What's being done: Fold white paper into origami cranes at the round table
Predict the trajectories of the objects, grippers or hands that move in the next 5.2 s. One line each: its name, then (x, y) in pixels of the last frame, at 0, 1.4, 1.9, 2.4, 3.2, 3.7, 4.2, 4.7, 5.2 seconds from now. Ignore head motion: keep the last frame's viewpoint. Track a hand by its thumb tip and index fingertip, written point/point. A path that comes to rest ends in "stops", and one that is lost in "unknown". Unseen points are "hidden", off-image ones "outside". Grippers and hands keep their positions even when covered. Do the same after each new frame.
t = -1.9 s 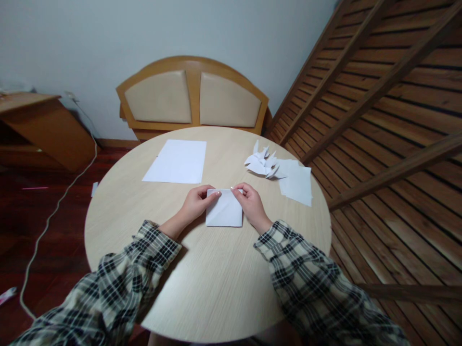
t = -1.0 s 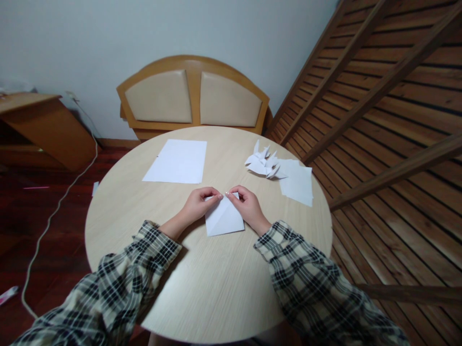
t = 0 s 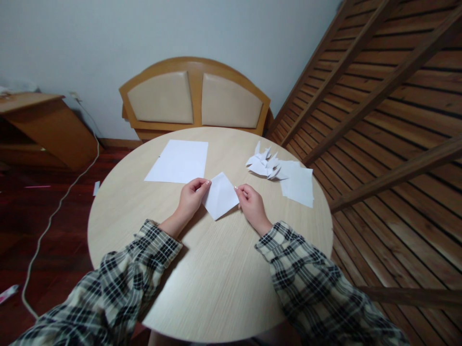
folded white origami paper: (220, 196) (217, 188) (215, 187) (215, 188) (215, 188) (215, 186) (218, 187) (222, 192) (227, 189)
left hand: (210, 183)/(210, 187) (215, 186)/(217, 184) (211, 183)/(214, 182) (212, 183)/(215, 182) (213, 184)/(216, 182) (216, 186)/(217, 180) (221, 191)/(222, 182) (224, 195)/(225, 190) (212, 182)/(221, 192)
right hand: (235, 188)/(236, 196) (235, 187)/(234, 193) (236, 189)/(231, 183) (234, 192)/(229, 185) (232, 196)/(228, 185) (228, 199)/(222, 187) (235, 190)/(234, 183) (236, 186)/(237, 194) (240, 183)/(238, 191)

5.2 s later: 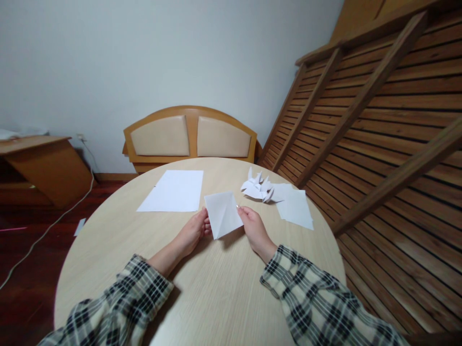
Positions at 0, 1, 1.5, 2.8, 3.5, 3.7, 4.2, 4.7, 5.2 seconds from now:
folded white origami paper: (223, 214) (213, 218) (212, 214) (229, 202) (231, 234) (224, 217) (206, 197) (210, 199) (210, 200)
left hand: (208, 207)/(217, 218) (217, 220)/(216, 214) (214, 220)/(213, 212) (207, 215)/(210, 197) (225, 225)/(222, 237) (219, 218)/(221, 220) (205, 205)/(206, 211) (208, 208)/(209, 211) (213, 213)/(214, 219)
right hand: (236, 207)/(235, 216) (229, 213)/(224, 215) (228, 227)/(222, 202) (237, 204)/(237, 209) (234, 207)/(232, 215) (241, 202)/(235, 208) (233, 216)/(243, 191) (235, 219)/(228, 206) (236, 209)/(235, 209)

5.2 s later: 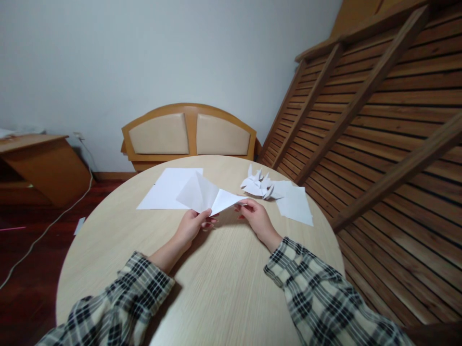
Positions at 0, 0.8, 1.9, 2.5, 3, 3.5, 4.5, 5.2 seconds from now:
folded white origami paper: (211, 197) (215, 198) (213, 198) (212, 198) (217, 199) (217, 203) stops
left hand: (214, 210)/(215, 216) (221, 212)/(224, 219) (222, 215)/(223, 220) (221, 214)/(220, 220) (223, 217)/(222, 222) (225, 221)/(224, 235) (225, 222)/(215, 241) (225, 219)/(218, 239)
right hand: (237, 206)/(235, 206) (241, 199)/(246, 205) (241, 201)/(245, 205) (242, 200)/(243, 196) (226, 214)/(227, 229) (227, 211)/(234, 226) (224, 213)/(230, 230) (222, 217)/(228, 231)

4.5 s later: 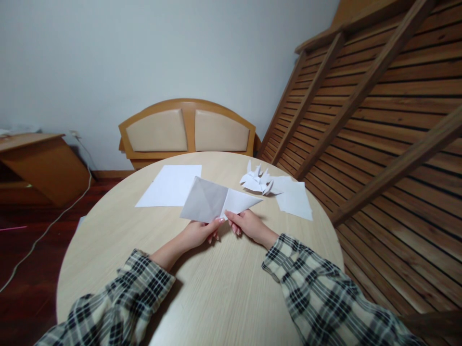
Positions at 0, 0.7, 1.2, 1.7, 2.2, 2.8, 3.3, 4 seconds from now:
right hand: (223, 210)/(230, 226) (221, 214)/(227, 228) (229, 204)/(234, 223) (241, 194)/(243, 214) (253, 189)/(248, 209) (224, 211)/(228, 226) (229, 203)/(230, 225) (249, 192)/(244, 211)

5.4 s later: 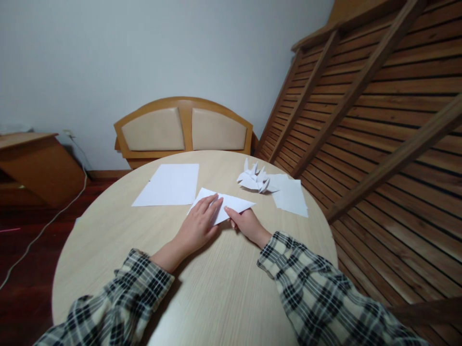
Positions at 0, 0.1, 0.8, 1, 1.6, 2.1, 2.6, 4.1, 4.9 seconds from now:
folded white origami paper: (222, 205) (222, 206) (196, 197) (196, 197) (206, 200) (204, 198) (207, 201) (214, 195) (214, 195)
left hand: (217, 223)/(226, 201) (211, 220)/(225, 201) (189, 194)/(194, 197) (189, 194)/(194, 196) (211, 206)/(211, 210) (207, 203)/(205, 200) (203, 198)/(203, 201) (212, 207)/(217, 205) (210, 205)/(217, 205)
right hand: (224, 208)/(229, 222) (222, 209)/(228, 225) (224, 204)/(226, 202) (225, 202)/(225, 213) (229, 200)/(231, 208) (234, 200)/(235, 186) (230, 209)/(224, 206) (231, 198)/(229, 203) (233, 198)/(235, 205)

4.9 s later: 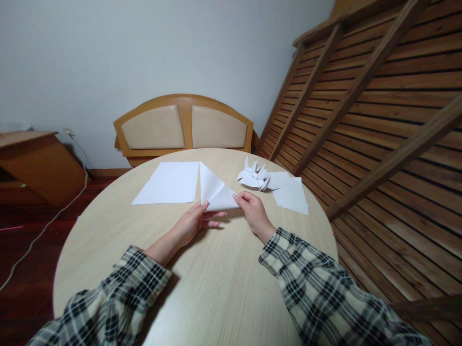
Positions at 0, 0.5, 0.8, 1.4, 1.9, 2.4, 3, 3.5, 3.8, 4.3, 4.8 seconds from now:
folded white origami paper: (214, 192) (214, 192) (214, 193) (212, 193) (211, 193) (213, 195) (214, 197) (222, 207) (224, 205) (225, 205) (223, 209)
left hand: (210, 202)/(217, 202) (215, 206)/(214, 208) (215, 206)/(214, 209) (216, 206)/(211, 209) (212, 204)/(209, 209) (213, 205)/(209, 210) (213, 205)/(208, 212) (220, 214)/(216, 220) (220, 213)/(217, 220) (220, 212)/(215, 221) (224, 219)/(217, 235)

